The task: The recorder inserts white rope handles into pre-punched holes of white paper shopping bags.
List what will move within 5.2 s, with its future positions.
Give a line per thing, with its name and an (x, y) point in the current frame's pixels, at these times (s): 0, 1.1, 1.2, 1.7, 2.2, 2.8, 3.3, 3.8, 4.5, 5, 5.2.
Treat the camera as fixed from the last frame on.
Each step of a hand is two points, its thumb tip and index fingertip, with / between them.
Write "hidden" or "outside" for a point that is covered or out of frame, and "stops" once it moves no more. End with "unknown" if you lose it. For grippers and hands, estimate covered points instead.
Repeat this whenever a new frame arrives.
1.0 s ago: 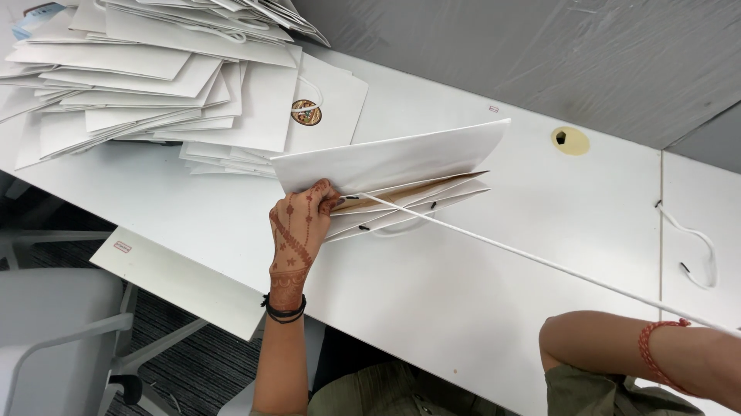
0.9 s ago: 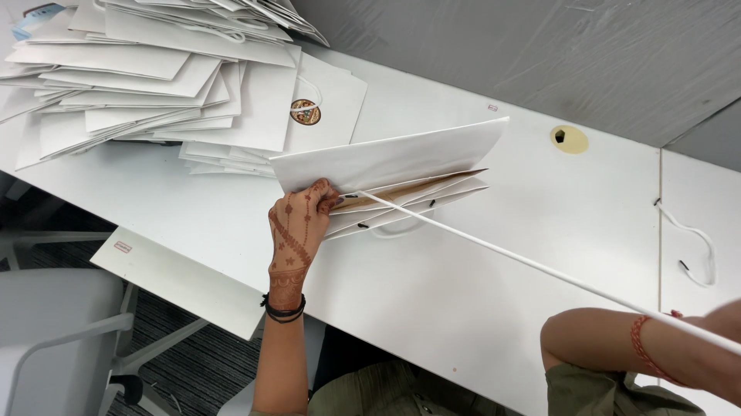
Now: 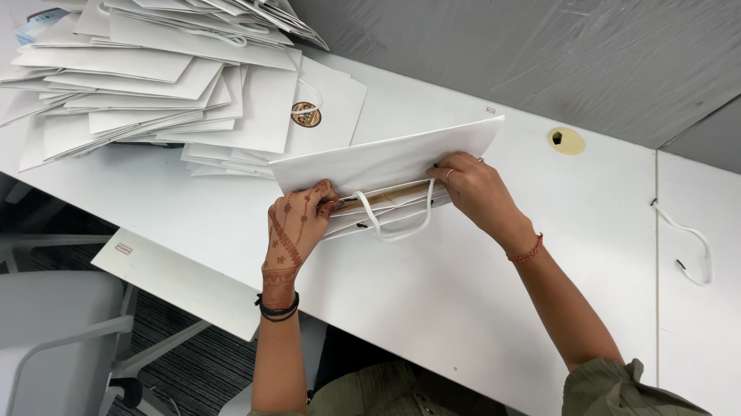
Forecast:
white paper shopping bag: (388, 171) (366, 185) (364, 183) (363, 183) (366, 178) (373, 173) (397, 174) (407, 179) (414, 175) (419, 175) (420, 175)
white rope handle: (396, 236) (400, 230) (399, 232) (399, 236) (405, 237) (410, 239) (425, 241) (435, 241) (442, 239) (446, 240) (453, 235)
left hand: (331, 199)/(331, 197) (392, 205)/(401, 197) (391, 206)/(400, 197) (389, 208)/(397, 202) (387, 210)/(404, 195) (398, 208)/(415, 196) (418, 206)/(432, 193) (430, 201)/(444, 193) (440, 196)/(453, 191) (443, 197)/(456, 189) (448, 198)/(460, 189)
right hand: (445, 177)/(431, 171) (424, 192)/(413, 188) (423, 192)/(412, 192) (418, 192)/(410, 195) (427, 190)/(421, 195) (433, 192)/(431, 192) (453, 195)/(448, 191) (466, 197)/(464, 184) (470, 199)/(470, 201) (487, 203)/(474, 198) (483, 198)/(477, 193)

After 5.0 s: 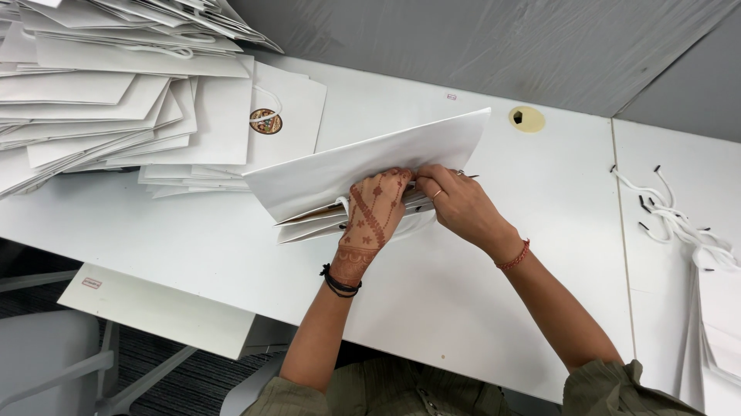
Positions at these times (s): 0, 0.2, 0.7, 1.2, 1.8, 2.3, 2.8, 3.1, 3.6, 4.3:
white paper shopping bag: (369, 169) (369, 168) (379, 174) (388, 173) (397, 175) (397, 177) (388, 178) (392, 183) (417, 142) (455, 109)
white rope handle: (403, 230) (409, 224) (423, 215) (430, 214) (438, 211) (451, 230) (432, 236) (415, 229) (441, 191) (527, 167)
left hand: (396, 188)/(407, 179) (401, 188)/(411, 177) (410, 189)/(421, 176) (418, 188)/(428, 177) (421, 187)/(433, 179) (422, 187)/(432, 182) (417, 182)/(427, 178) (376, 251)/(338, 232) (370, 211)/(358, 183) (371, 171)/(374, 160)
right hand: (438, 188)/(424, 185) (433, 185)/(425, 180) (434, 184)/(434, 178) (447, 189)/(444, 188) (457, 194)/(469, 185) (465, 202)/(464, 208) (440, 217)/(438, 224) (465, 173)/(449, 172) (474, 150)/(466, 148) (561, 173)/(552, 135)

